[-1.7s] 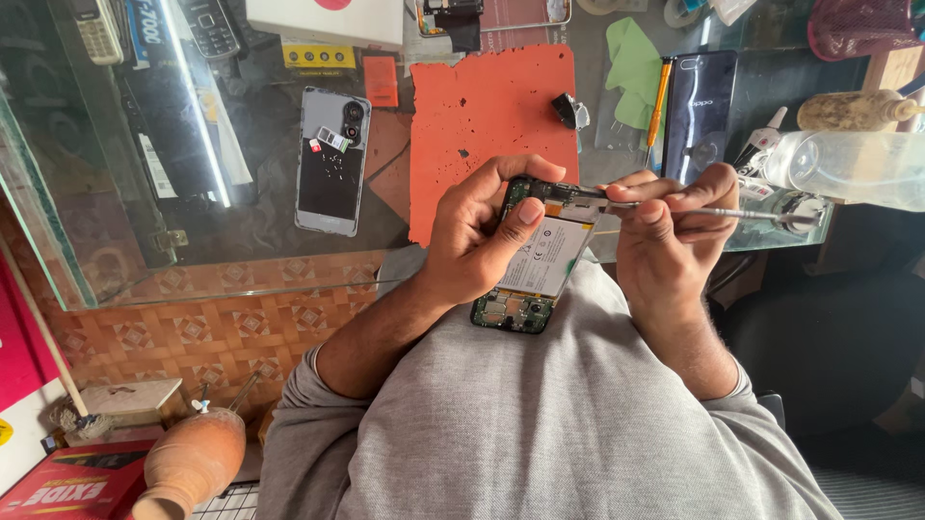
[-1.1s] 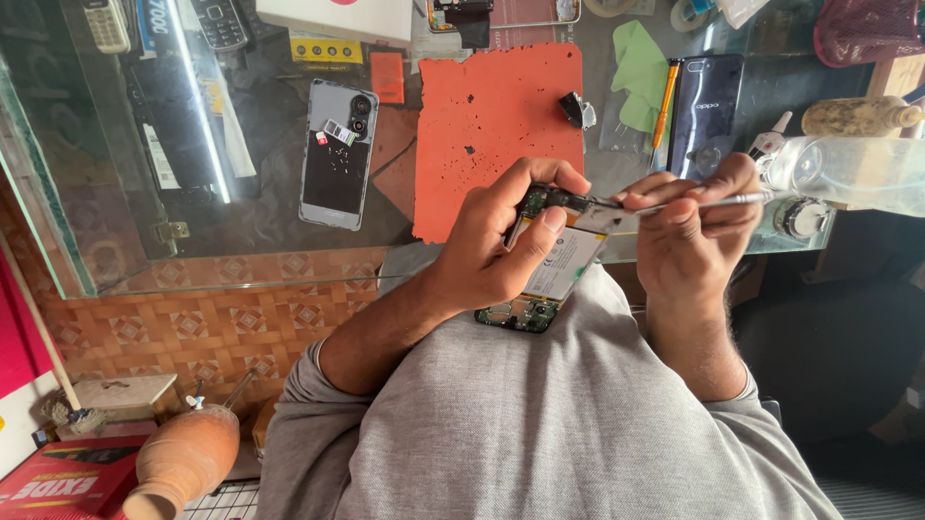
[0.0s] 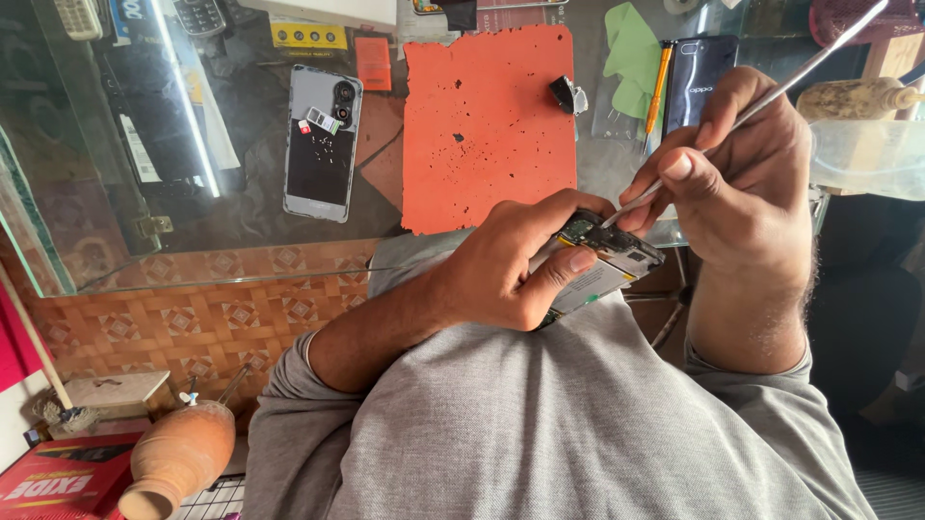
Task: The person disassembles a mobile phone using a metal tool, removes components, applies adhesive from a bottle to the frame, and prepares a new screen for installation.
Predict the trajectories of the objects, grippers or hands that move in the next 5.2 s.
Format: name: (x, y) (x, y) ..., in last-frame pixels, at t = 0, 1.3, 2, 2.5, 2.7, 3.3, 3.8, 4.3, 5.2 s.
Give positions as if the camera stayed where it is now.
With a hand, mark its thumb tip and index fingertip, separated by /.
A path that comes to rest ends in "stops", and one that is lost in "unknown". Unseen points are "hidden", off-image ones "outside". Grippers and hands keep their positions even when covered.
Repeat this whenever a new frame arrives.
opened smartphone body: (593, 269) (572, 252) (557, 244) (547, 232) (549, 232) (571, 247) (581, 248) (571, 238) (564, 238)
metal pry tool: (744, 116) (770, 205) (770, 184) (735, 269) (734, 267) (707, 144) (712, 97) (781, 163) (807, 167)
left hand: (593, 256)/(606, 218) (596, 222)/(612, 181) (567, 202)/(590, 176) (540, 175)/(564, 178) (540, 182)/(567, 180) (578, 212)/(595, 196) (593, 214)/(608, 197) (569, 209)/(571, 142) (551, 203)/(548, 198)
right hand: (682, 157)/(710, 141) (675, 185)/(719, 182) (677, 170)/(727, 165) (617, 224)/(632, 198) (626, 231)/(632, 203) (665, 148)/(686, 141) (649, 145)/(659, 147) (681, 162)/(677, 158) (690, 214)/(694, 218)

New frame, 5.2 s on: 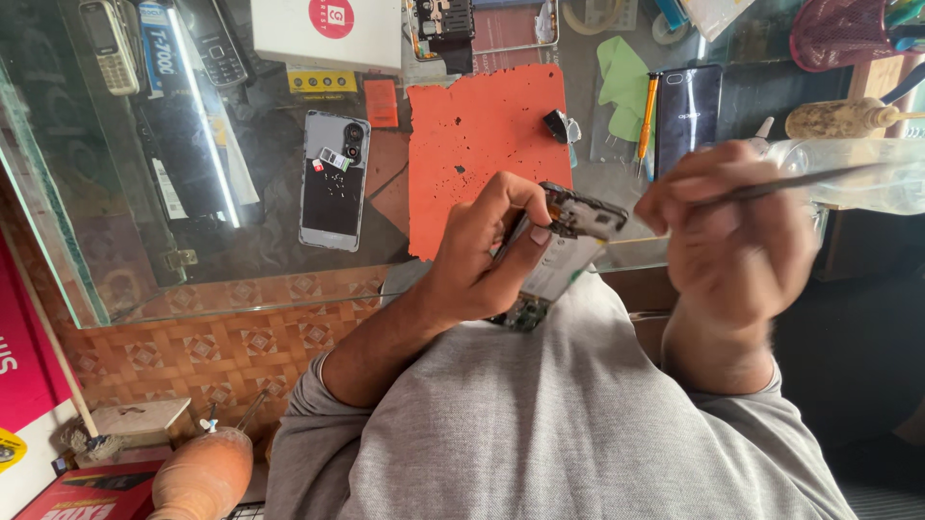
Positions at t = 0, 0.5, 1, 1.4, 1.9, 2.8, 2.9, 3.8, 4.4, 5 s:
opened smartphone body: (556, 257) (555, 268) (556, 266) (561, 267) (560, 277) (523, 144) (501, 143) (526, 189) (480, 189) (493, 199)
metal pry tool: (773, 186) (749, 260) (710, 294) (724, 222) (721, 226) (566, 203) (531, 204) (773, 255) (772, 270) (660, 220)
left hand: (543, 225)/(539, 220) (541, 232)/(537, 236) (551, 224)/(567, 176) (557, 223)/(581, 174) (550, 227)/(592, 203) (474, 145)/(482, 115) (493, 135)/(505, 118) (585, 201)/(520, 168) (453, 166)/(497, 100) (446, 171)/(548, 107)
right hand: (670, 233)/(674, 236) (649, 239)/(671, 235) (635, 231)/(658, 240) (653, 213)/(673, 213) (659, 218)/(677, 216) (542, 190)/(553, 197) (527, 212)/(531, 211) (664, 210)/(686, 197) (676, 228)/(699, 214) (618, 196)/(611, 190)

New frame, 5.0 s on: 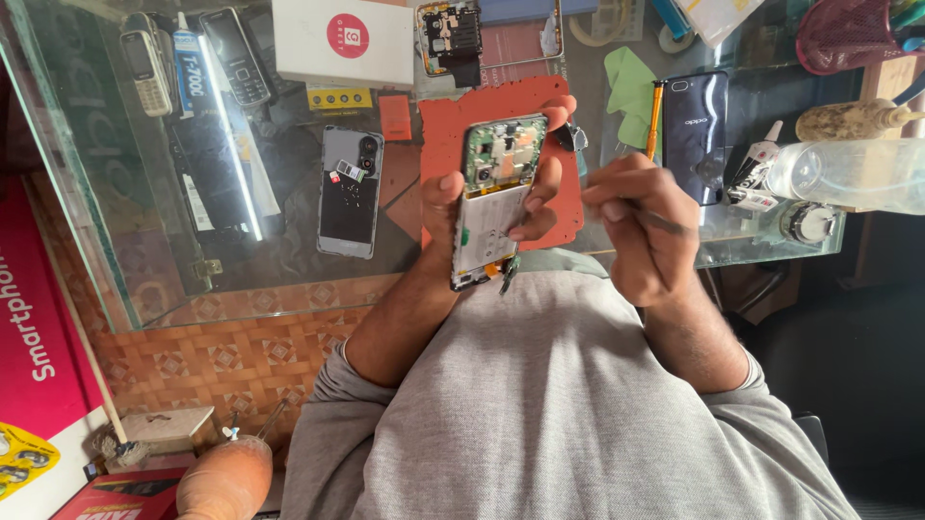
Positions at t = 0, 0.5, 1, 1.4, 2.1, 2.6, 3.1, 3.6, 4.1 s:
opened smartphone body: (496, 202) (509, 206) (505, 181) (513, 150) (525, 147) (529, 145) (520, 149) stops
metal pry tool: (658, 220) (568, 176) (616, 147) (691, 177) (680, 194) (678, 197) (639, 211) (679, 151) (685, 113)
left hand: (450, 176)/(548, 115) (480, 178)/(568, 108) (486, 160)/(542, 100) (558, 163)/(497, 117) (563, 160)/(506, 128) (563, 159)/(508, 129) (563, 150)/(502, 131) (564, 152)/(506, 139) (565, 159)/(507, 133)
right hand: (617, 197)/(609, 191) (551, 188)/(562, 178) (576, 166)/(580, 155) (627, 159)/(658, 151) (615, 162)/(636, 158) (615, 159)/(640, 159) (593, 158)/(618, 166) (610, 134)/(628, 133) (617, 118)/(643, 117)

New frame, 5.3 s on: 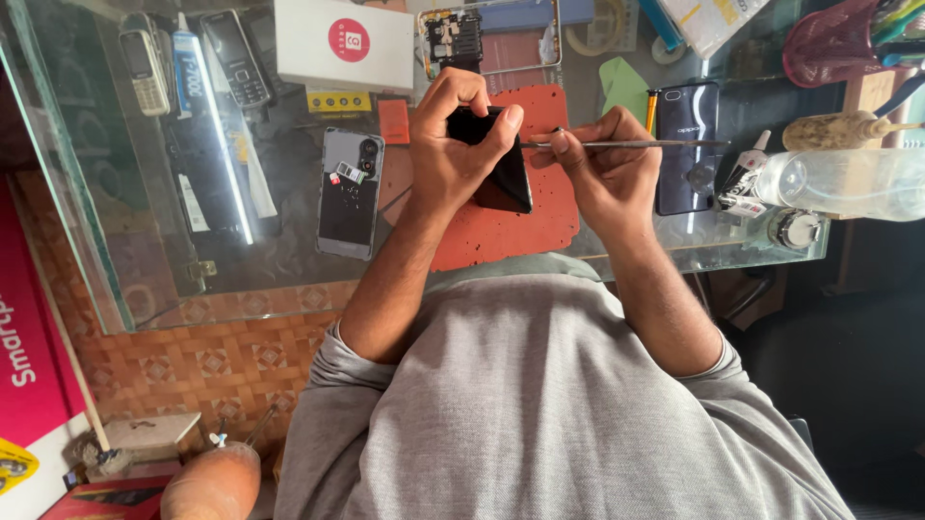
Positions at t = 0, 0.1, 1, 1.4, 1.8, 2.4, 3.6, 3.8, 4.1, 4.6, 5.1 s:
opened smartphone body: (494, 162) (495, 162) (496, 159) (490, 156) (481, 156) (500, 164) (535, 205) (532, 204) (537, 210) (527, 221) (513, 211)
metal pry tool: (622, 144) (622, 146) (609, 151) (581, 157) (585, 185) (652, 185) (646, 119) (634, 98) (620, 124) (659, 117) (639, 155)
left hand: (514, 109)/(480, 116) (513, 108)/(479, 114) (502, 110)/(473, 116) (502, 116)/(465, 108) (482, 115)/(457, 107) (490, 137)/(484, 125) (546, 212)/(538, 161) (541, 210)/(534, 159) (542, 216)/(545, 165) (520, 219)/(532, 190) (508, 212)/(521, 183)
right hand: (561, 135)/(583, 143) (561, 139)/(583, 147) (563, 154)/(586, 162) (550, 151)/(564, 158) (561, 178)/(574, 185) (612, 183)/(620, 181) (589, 145)/(600, 136) (584, 133)/(592, 120) (589, 134)/(605, 116) (584, 161)/(613, 138) (597, 165)/(618, 155)

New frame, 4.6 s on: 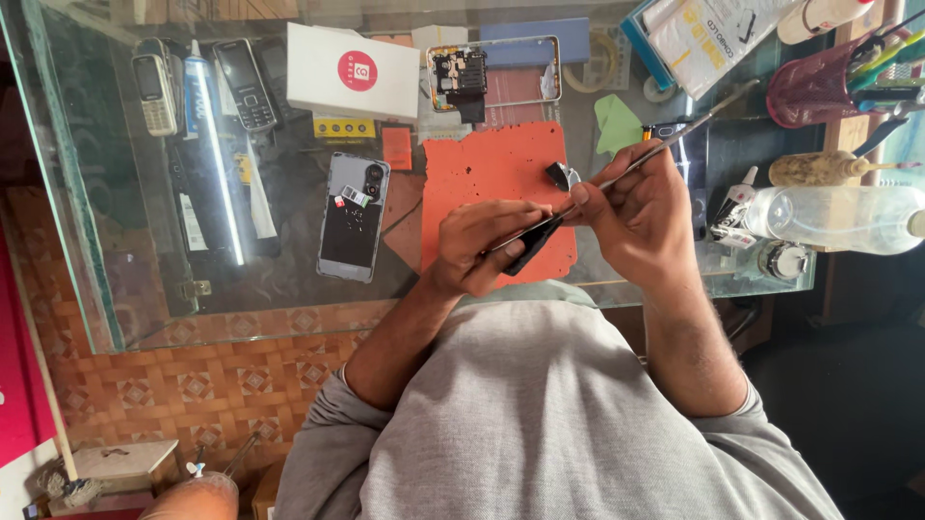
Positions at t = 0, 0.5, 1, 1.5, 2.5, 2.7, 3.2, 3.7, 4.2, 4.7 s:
opened smartphone body: (530, 243) (518, 233) (534, 238) (537, 243) (547, 247) (538, 236) (456, 154) (472, 176) (470, 178) (478, 181)
metal pry tool: (658, 147) (637, 182) (663, 169) (602, 162) (590, 143) (619, 161) (590, 180) (575, 173) (566, 203) (546, 203)
left hand: (523, 240)/(535, 213) (513, 233)/(526, 206) (527, 234)/(540, 208) (530, 234)/(544, 210) (531, 230)/(532, 222) (519, 216)/(539, 175) (455, 149)/(485, 129) (458, 169)/(505, 151) (458, 178)/(500, 154) (462, 188)/(507, 155)
right hand: (585, 186)/(614, 166) (597, 190)/(617, 181) (610, 195)/(634, 183) (580, 178)/(591, 172) (542, 167)/(559, 165) (575, 167)/(589, 162) (555, 207)/(565, 186) (550, 199)/(561, 203) (547, 230)/(560, 219) (555, 217)/(569, 214)

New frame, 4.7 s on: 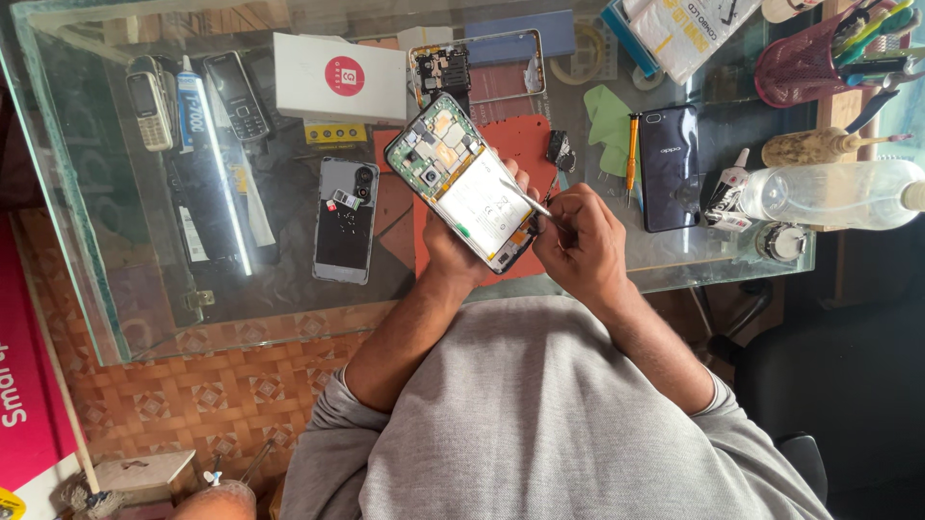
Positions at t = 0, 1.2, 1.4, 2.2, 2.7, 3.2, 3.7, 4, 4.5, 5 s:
opened smartphone body: (465, 185) (614, 184) (612, 185) (704, 169) (740, 87) (685, 105) (579, 165) (542, 166) (522, 156) (528, 200)
metal pry tool: (535, 204) (604, 117) (596, 119) (720, 101) hidden hidden hidden hidden (732, 32) (668, 147)
green-backed phone screen: hidden (435, 173) (435, 174) (331, 117) (351, 112) (393, 167) stops
white LCD screen packet: (684, 32) (684, 32) (684, 32) (684, 32) (684, 32) (684, 32) (684, 32) (684, 32) (748, 25) (633, 116)
left hand: (450, 193)/(493, 158) (455, 171)/(451, 126) (453, 168)/(457, 127) (338, 118)/(311, 86) (334, 108)/(297, 84) (575, 168)/(563, 130) (499, 153)/(491, 132) (538, 176)/(537, 172) (516, 172)/(512, 167) (517, 206)/(496, 202)
right hand: (545, 217)/(558, 213) (609, 184)/(598, 164) (609, 186)/(598, 163) (701, 167)/(722, 150) (767, 94)/(751, 141) (705, 99)/(698, 107) (611, 150)/(596, 151) (607, 122)/(620, 115) (712, 76)/(714, 51) (666, 180)/(656, 138)

